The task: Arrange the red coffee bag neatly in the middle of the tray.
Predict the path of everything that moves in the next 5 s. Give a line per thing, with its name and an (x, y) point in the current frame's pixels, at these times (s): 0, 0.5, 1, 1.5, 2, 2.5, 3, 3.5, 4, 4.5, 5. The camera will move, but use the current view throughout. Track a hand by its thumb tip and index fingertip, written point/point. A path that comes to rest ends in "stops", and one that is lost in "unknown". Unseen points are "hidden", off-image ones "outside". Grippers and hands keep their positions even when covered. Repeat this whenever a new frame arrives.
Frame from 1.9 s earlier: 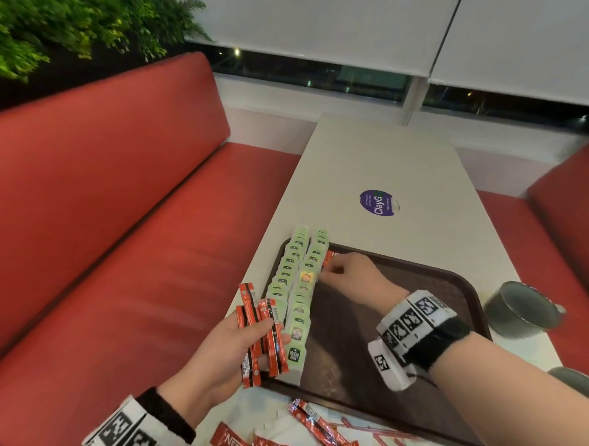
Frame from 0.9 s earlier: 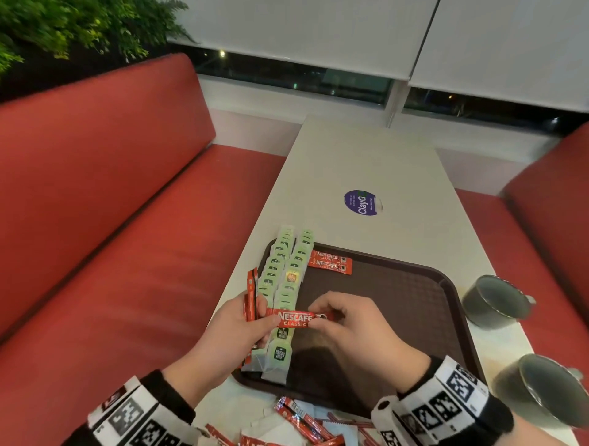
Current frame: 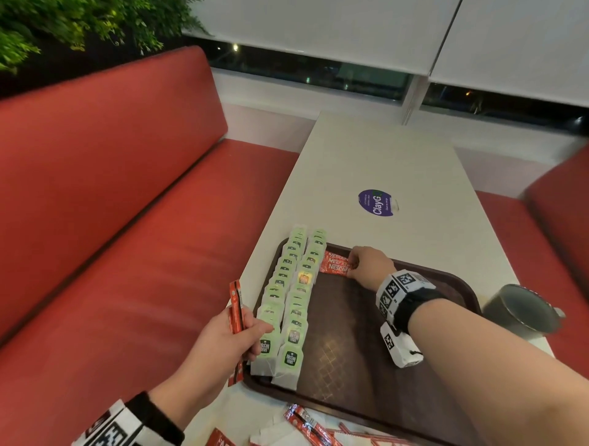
red Nescafe coffee sachet: (336, 269) (337, 265) (336, 264) (337, 260) (335, 258) (336, 263) (340, 267) (347, 272) stops
red Nescafe coffee sachet: (236, 313) (233, 315) (230, 314) (228, 315) (224, 315) (239, 318) (290, 311) (317, 331) (332, 267) (336, 270) (334, 264)
red Nescafe coffee sachet: (237, 349) (234, 350) (231, 350) (229, 351) (225, 351) (233, 352) (244, 336) (255, 321) (266, 306) (230, 349) (234, 349)
left hand: (265, 329)/(252, 333) (264, 331)/(249, 336) (261, 330)/(246, 334) (257, 332)/(244, 331) (256, 332)/(241, 336) (250, 320)/(260, 314) (292, 320)/(301, 305) (305, 331)/(302, 329) (301, 307)/(291, 302) (256, 323)/(248, 319) (248, 313)/(253, 317)
right hand: (347, 270)/(349, 263) (346, 264)/(349, 261) (346, 264)/(349, 263) (347, 266)/(349, 252) (343, 256)/(343, 250) (343, 255)/(348, 246) (305, 275)/(308, 291) (335, 333)/(339, 332) (324, 271)/(315, 272) (348, 270)/(348, 268) (346, 261)/(344, 258)

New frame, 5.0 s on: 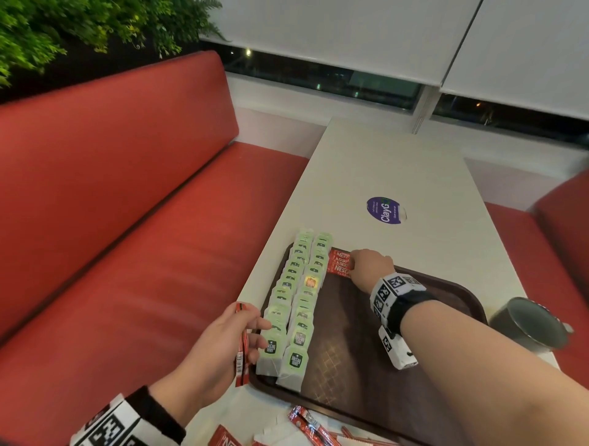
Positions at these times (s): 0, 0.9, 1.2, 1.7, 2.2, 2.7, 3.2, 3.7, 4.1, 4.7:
red Nescafe coffee sachet: (341, 269) (354, 282) (354, 282) (354, 282) (354, 282) (354, 282) hidden hidden hidden hidden
red Nescafe coffee sachet: (242, 348) (317, 380) (325, 357) (328, 356) (339, 298) (348, 280) (347, 273) stops
left hand: (257, 312)/(262, 317) (332, 361)/(366, 359) (342, 380)/(349, 298) (307, 343)/(308, 333) (285, 323)/(286, 306) (267, 340)/(268, 333) (252, 347)/(254, 341) (246, 356)/(246, 349) (250, 444)/(257, 435) outside/(298, 422)
right hand: (353, 266)/(351, 263) (305, 344)/(302, 349) (328, 366)/(328, 362) (337, 358)/(338, 360) (367, 304)/(369, 309) (368, 289)/(369, 288) (371, 274)/(371, 277) (372, 276)/(374, 279) outside/(363, 428) outside

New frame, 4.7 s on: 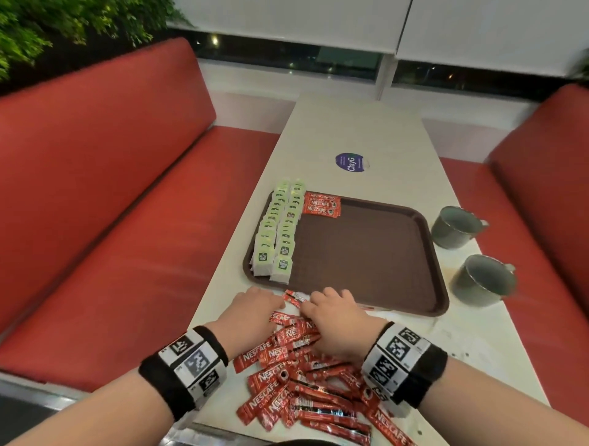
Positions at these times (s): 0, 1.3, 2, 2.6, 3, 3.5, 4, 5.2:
red Nescafe coffee sachet: hidden (328, 234) (308, 239) (316, 254) (333, 216) (320, 213) (316, 209) (315, 216)
red Nescafe coffee sachet: hidden (310, 237) (287, 250) (269, 242) (252, 234) (250, 236) (260, 232) (259, 235)
red Nescafe coffee sachet: hidden (317, 236) (293, 250) (282, 238) (264, 233) (263, 235) (276, 232) (270, 242)
left hand: (277, 316)/(288, 299) (337, 252)/(344, 232) (319, 257)/(326, 250) (298, 246)/(300, 241) (273, 237)/(276, 234) (272, 242)/(274, 239) (285, 239)/(286, 236) (284, 243)/(285, 246)
right hand: (310, 340)/(302, 309) (304, 244)/(308, 233) (318, 272)/(326, 276) (332, 259)/(331, 258) (341, 218)/(345, 217) (332, 215)/(337, 211) (320, 198)/(322, 198) (325, 214)/(325, 215)

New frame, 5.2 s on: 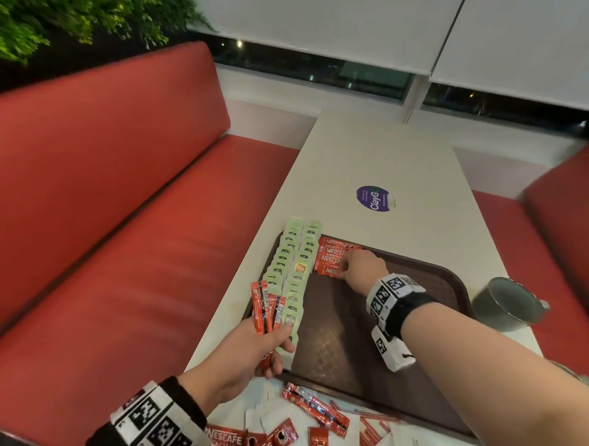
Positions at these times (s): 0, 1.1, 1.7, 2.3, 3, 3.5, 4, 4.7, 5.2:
red Nescafe coffee sachet: (259, 311) (283, 312) (326, 342) (338, 297) (335, 284) (328, 270) (327, 276) (335, 285) (335, 285)
red Nescafe coffee sachet: hidden hidden (294, 304) (291, 278) (238, 292) (231, 293) (258, 294) (344, 339) (336, 364)
red Nescafe coffee sachet: (271, 322) (294, 324) (278, 312) (280, 290) (228, 305) (220, 307) (247, 316) (284, 334) (301, 327)
left hand: (291, 324)/(291, 329) (310, 336)/(301, 341) (309, 332)/(297, 322) (309, 299)/(303, 303) (246, 301)/(245, 318) (240, 302)/(240, 315) (262, 307)/(271, 308) (305, 324)/(321, 330) (333, 339)/(331, 341)
right hand: (343, 270)/(342, 271) (291, 300)/(293, 287) (355, 348)/(354, 351) (326, 322)/(321, 310) (347, 281)/(345, 282) (341, 266)/(340, 269) (329, 263)/(333, 255) (339, 310)/(339, 319) (352, 383)/(340, 379)

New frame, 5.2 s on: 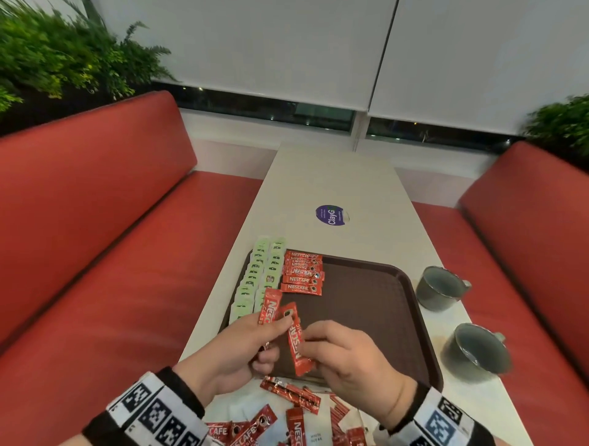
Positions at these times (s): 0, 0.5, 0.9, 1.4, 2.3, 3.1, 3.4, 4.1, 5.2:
red Nescafe coffee sachet: (297, 338) (286, 326) (281, 296) (299, 293) (290, 287) (300, 286) (300, 286) hidden hidden
red Nescafe coffee sachet: (268, 315) (250, 310) (258, 310) (230, 319) (235, 328) (285, 301) (302, 294) (295, 286) (297, 290)
left hand: (293, 319)/(293, 324) (277, 322)/(273, 322) (283, 323)/(274, 328) (238, 322)/(245, 331) (237, 308)/(248, 323) (271, 301)/(265, 276) (234, 328)/(242, 309) (217, 338)/(228, 326) (205, 413)/(216, 391)
right hand: (309, 347)/(298, 344) (293, 335)/(291, 326) (275, 312)/(275, 311) (307, 293)/(307, 289) (291, 274)/(295, 270) (291, 313)/(294, 316) (314, 291)/(313, 291) (298, 285)/(301, 264) (372, 367)/(371, 351)

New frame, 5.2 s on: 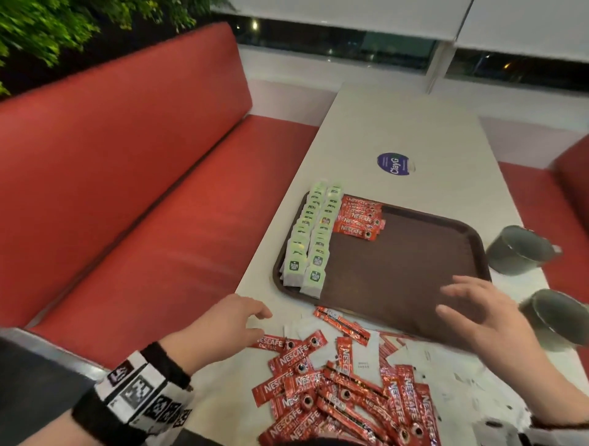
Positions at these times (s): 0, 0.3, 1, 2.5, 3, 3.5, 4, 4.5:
red Nescafe coffee sachet: (274, 343) (281, 342) (244, 323) (268, 344) (346, 372) (273, 336) (307, 332) (325, 323)
red Nescafe coffee sachet: (342, 325) (343, 324) (339, 315) (280, 323) (360, 353) (286, 321) (321, 322) (332, 326)
red Nescafe coffee sachet: (354, 379) (354, 379) (354, 379) (350, 382) (354, 359) (281, 328) (322, 324) (331, 328)
red Nescafe coffee sachet: hidden hidden hidden hidden hidden (347, 378) (345, 360) (352, 349)
left hand: (266, 325)/(275, 309) (276, 334)/(281, 326) (246, 323)/(262, 310) (288, 343)/(296, 334) (384, 402)/(377, 385) (300, 335)/(288, 335) (334, 350)/(326, 347) (341, 355)/(339, 341)
right hand: (435, 313)/(437, 297) (356, 334)/(356, 328) (359, 306)/(357, 310) (362, 394)/(358, 392) (367, 362)/(357, 351) (351, 380)/(353, 366) (373, 352)/(377, 364) (369, 352)/(376, 359)

